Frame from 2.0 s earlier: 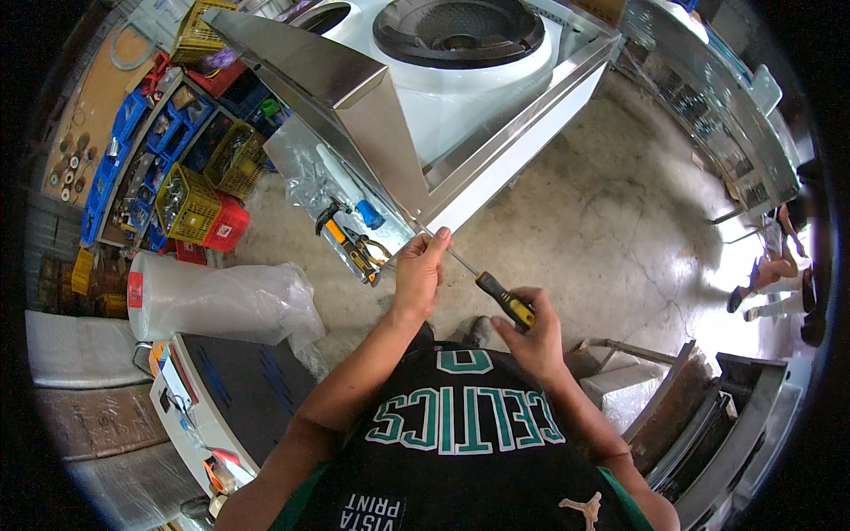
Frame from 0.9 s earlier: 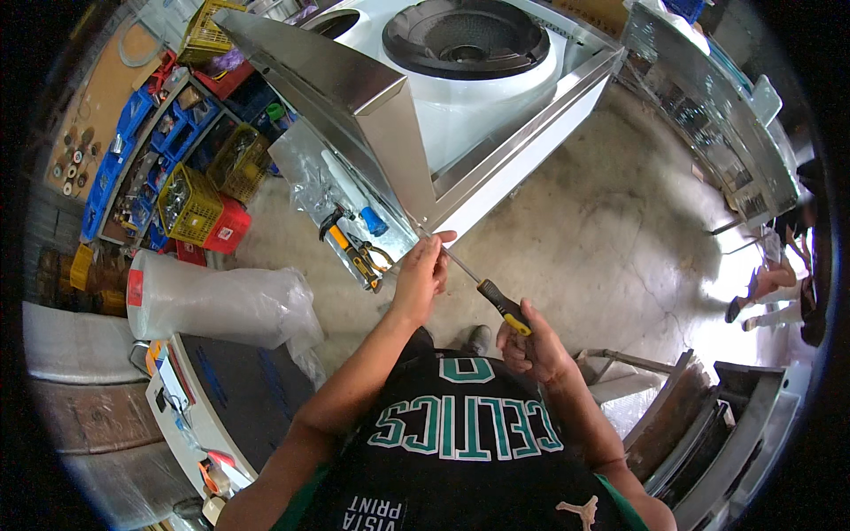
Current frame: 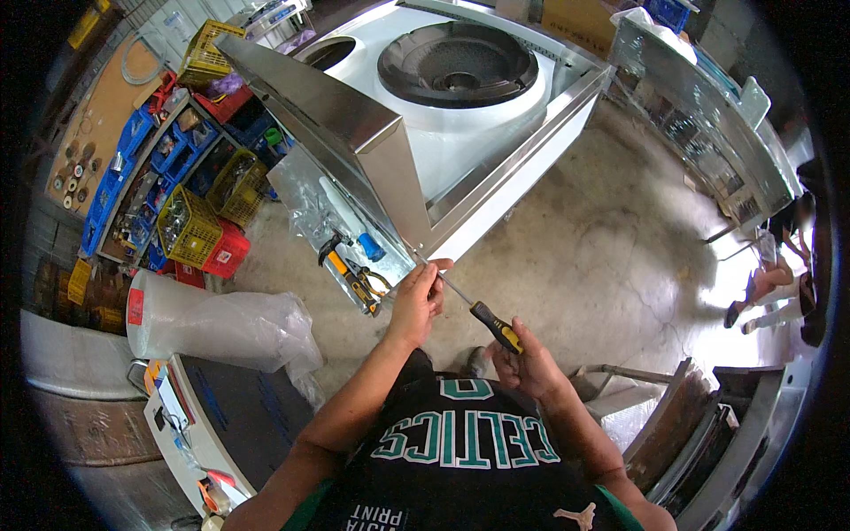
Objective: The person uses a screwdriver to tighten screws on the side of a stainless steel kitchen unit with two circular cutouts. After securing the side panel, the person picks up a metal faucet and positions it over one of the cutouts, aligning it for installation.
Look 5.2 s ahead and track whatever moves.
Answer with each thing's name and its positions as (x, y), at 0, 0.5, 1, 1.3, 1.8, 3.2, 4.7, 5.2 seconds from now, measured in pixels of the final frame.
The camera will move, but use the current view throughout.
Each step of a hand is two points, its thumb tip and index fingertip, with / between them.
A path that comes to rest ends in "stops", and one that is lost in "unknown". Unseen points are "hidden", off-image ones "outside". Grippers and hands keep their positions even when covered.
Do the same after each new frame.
black and yellow screwdriver: (481, 312) (479, 313) (481, 313) (482, 311) (481, 311) (517, 337) (497, 306) (496, 305)
small metal screw: (417, 254) (418, 254) (417, 254) (417, 253) (416, 252) (440, 273) (428, 240) (428, 240)
left hand: (435, 264)/(438, 276) (434, 259)/(442, 268) (429, 258)/(443, 268) (433, 258)/(444, 268) (427, 258)/(445, 265) (437, 276)/(435, 266) (425, 246)/(432, 241) (427, 247)/(437, 243)
right hand: (505, 332)/(490, 353) (521, 320)/(504, 329) (495, 337)/(506, 320) (490, 342)/(498, 323) (499, 319)/(487, 326) (528, 355)/(531, 346) (506, 331)/(515, 309) (513, 318)/(505, 315)

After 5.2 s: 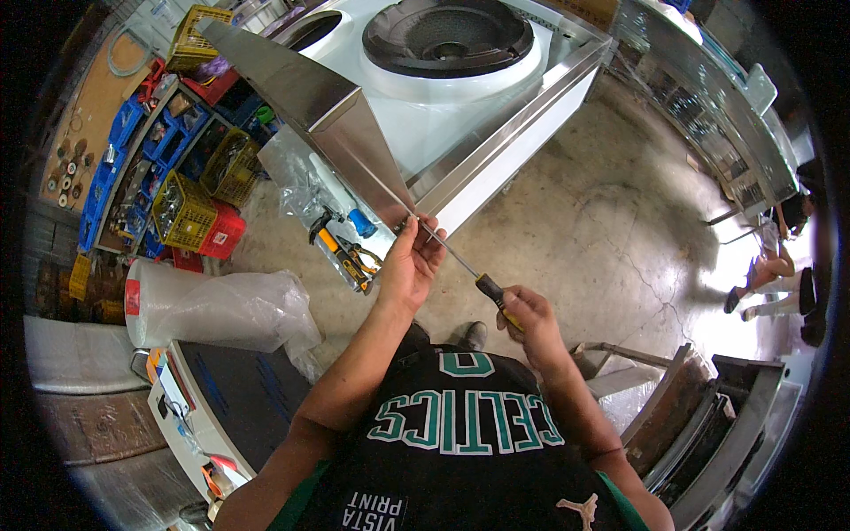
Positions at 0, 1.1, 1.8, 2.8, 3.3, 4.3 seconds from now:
left hand: (413, 224)/(425, 219) (445, 235)/(447, 238) (439, 234)/(445, 239) (442, 233)/(441, 234) (441, 233)/(443, 236) (434, 235)/(448, 232)
right hand: (505, 299)/(496, 295) (516, 294)/(503, 306) (511, 308)/(510, 300) (508, 313)/(513, 304) (510, 304)/(503, 302) (525, 286)/(497, 306)

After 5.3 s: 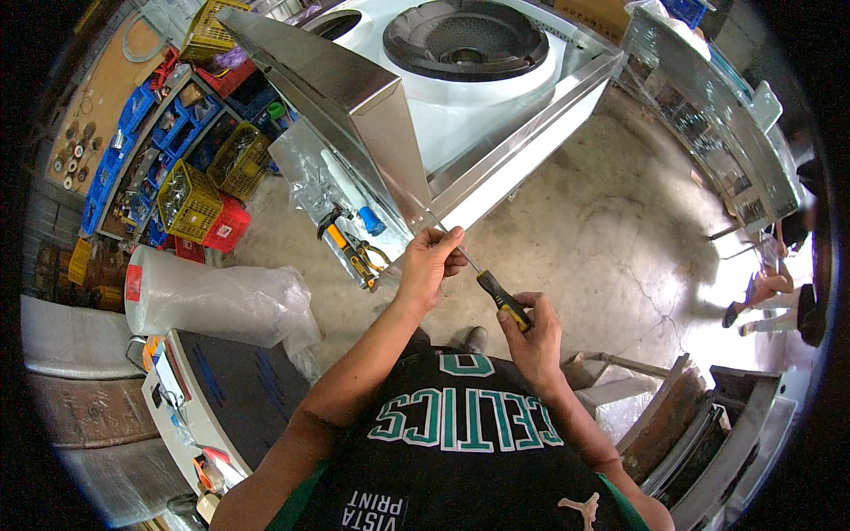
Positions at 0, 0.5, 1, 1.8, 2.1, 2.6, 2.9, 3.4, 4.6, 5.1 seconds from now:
black and yellow screwdriver: (487, 281) (483, 283) (501, 315) (407, 318) (380, 325) (369, 297) (372, 292) (305, 200) (253, 91) (242, 80)
left hand: (452, 231)/(454, 237) (451, 231)/(463, 234) (423, 281)/(426, 284) (323, 197)/(323, 192) (319, 187)/(319, 184) (331, 192)/(332, 192) (327, 182)/(326, 182) (265, 177)/(266, 183) (263, 59)/(264, 61) (274, 57)/(272, 58)
right hand: (508, 312)/(518, 298) (491, 310)/(499, 293) (507, 334)/(503, 320) (398, 323)/(411, 319) (370, 326)/(382, 326) (358, 297)/(371, 299) (361, 291)/(373, 294) (297, 203)/(305, 204) (247, 94)/(258, 89) (240, 76)/(244, 83)

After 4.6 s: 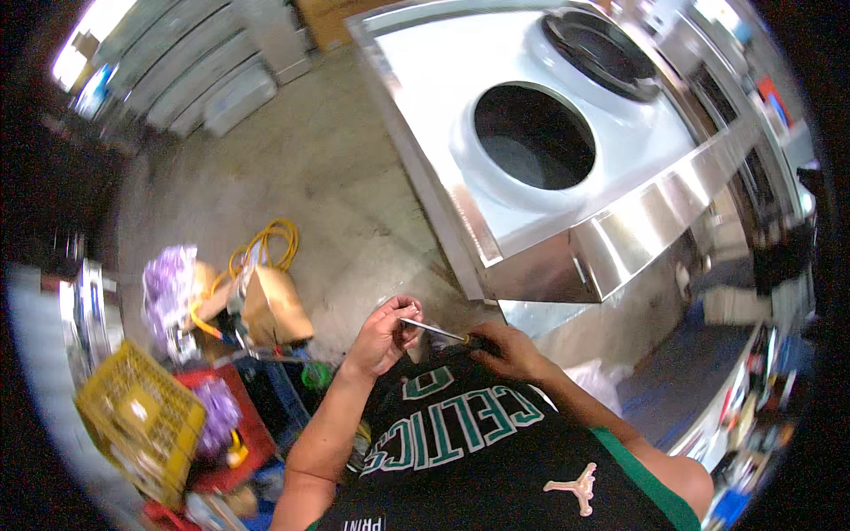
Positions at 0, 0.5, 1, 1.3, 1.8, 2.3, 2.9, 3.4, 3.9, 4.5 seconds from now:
black and yellow screwdriver: (474, 342) (426, 371) (399, 392) (396, 376) (390, 339) (397, 334) (399, 333) stops
small metal screw: (400, 319) (443, 282) (459, 319) (466, 303) (474, 280) (489, 286) (488, 286) (486, 287) (485, 291) (490, 284)
left hand: (409, 308)/(412, 306) (439, 272)/(440, 279) (460, 314)/(461, 321) (467, 300)/(466, 309) (469, 279)/(469, 287) (483, 285)/(483, 299) (484, 282)/(484, 293) (482, 284)/(476, 293) (757, 300)/(757, 297) (702, 313)/(713, 299)
right hand: (476, 355)/(472, 332) (410, 376)/(432, 368) (382, 395)/(407, 395) (379, 378)/(401, 380) (372, 341)/(395, 349) (381, 332)/(406, 345) (382, 333)/(407, 346) (383, 330)/(404, 341) (381, 326)/(395, 343) (380, 329)/(384, 337)

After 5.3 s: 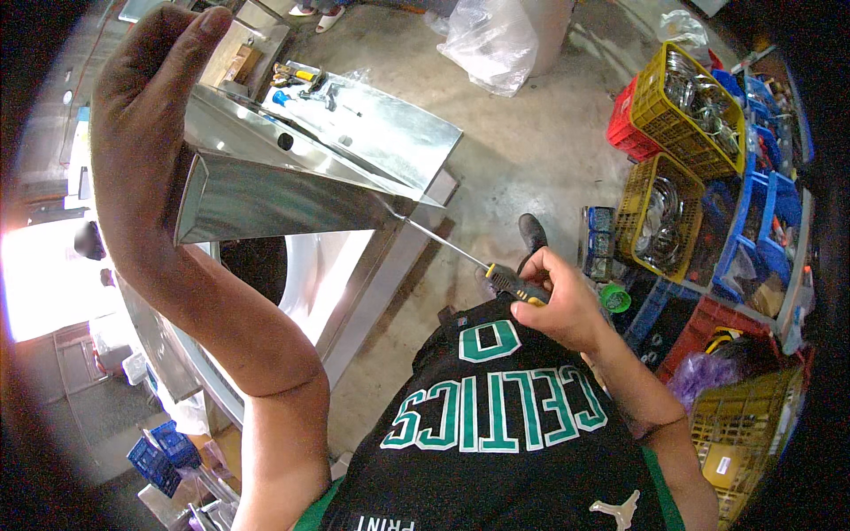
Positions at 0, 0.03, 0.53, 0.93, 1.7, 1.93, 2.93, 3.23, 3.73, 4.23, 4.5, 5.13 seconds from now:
left hand: (174, 70)/(219, 13) (175, 71)/(219, 15) (204, 36)/(210, 28) (220, 15)/(220, 30) (206, 18)/(201, 38) (194, 24)/(191, 41) (220, 33)/(210, 54) (206, 36)/(202, 53) (133, 42)/(138, 46) (435, 238)/(463, 236) (436, 217)/(460, 225) (436, 210)/(454, 215)
right hand: (514, 294)/(527, 280) (516, 294)/(528, 280) (519, 285)/(530, 265) (516, 279)/(523, 284) (512, 290)/(523, 270) (521, 276)/(528, 264) (498, 287)/(509, 278) (504, 274)/(509, 262) (506, 275)/(508, 269) (502, 269)/(501, 272) (507, 289)/(522, 260) (522, 291)/(529, 273)

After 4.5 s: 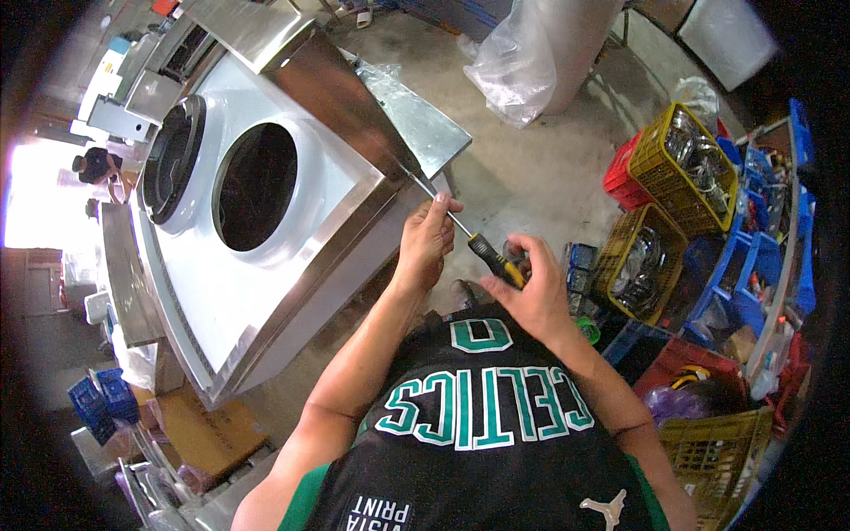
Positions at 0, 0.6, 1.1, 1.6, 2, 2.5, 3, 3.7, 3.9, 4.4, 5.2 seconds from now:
black and yellow screwdriver: (479, 246) (485, 241) (494, 238) (496, 236) (502, 234) (498, 235) (487, 237) (478, 242) (471, 245) (478, 237) (475, 240)
small metal screw: (408, 173) (414, 173) (412, 168) (420, 170) (426, 166) (417, 167) (416, 174) (415, 177) stops
left hand: (440, 194)/(459, 208) (440, 188)/(454, 198) (452, 183)/(460, 194) (452, 175)/(465, 190) (453, 177)/(469, 188) (452, 176)/(461, 189) (437, 174)/(445, 189) (425, 185)/(442, 193) (425, 185)/(427, 196) (425, 183)/(435, 192) (417, 182)/(428, 191)
right hand: (493, 269)/(510, 245) (506, 276)/(514, 262) (506, 271)/(513, 274) (512, 270)/(529, 255) (519, 254)/(521, 259) (517, 256)/(515, 260) (508, 265)/(520, 254) (508, 260)/(486, 293) (496, 272)/(504, 261) (498, 268)/(510, 262) (487, 271)/(504, 255)

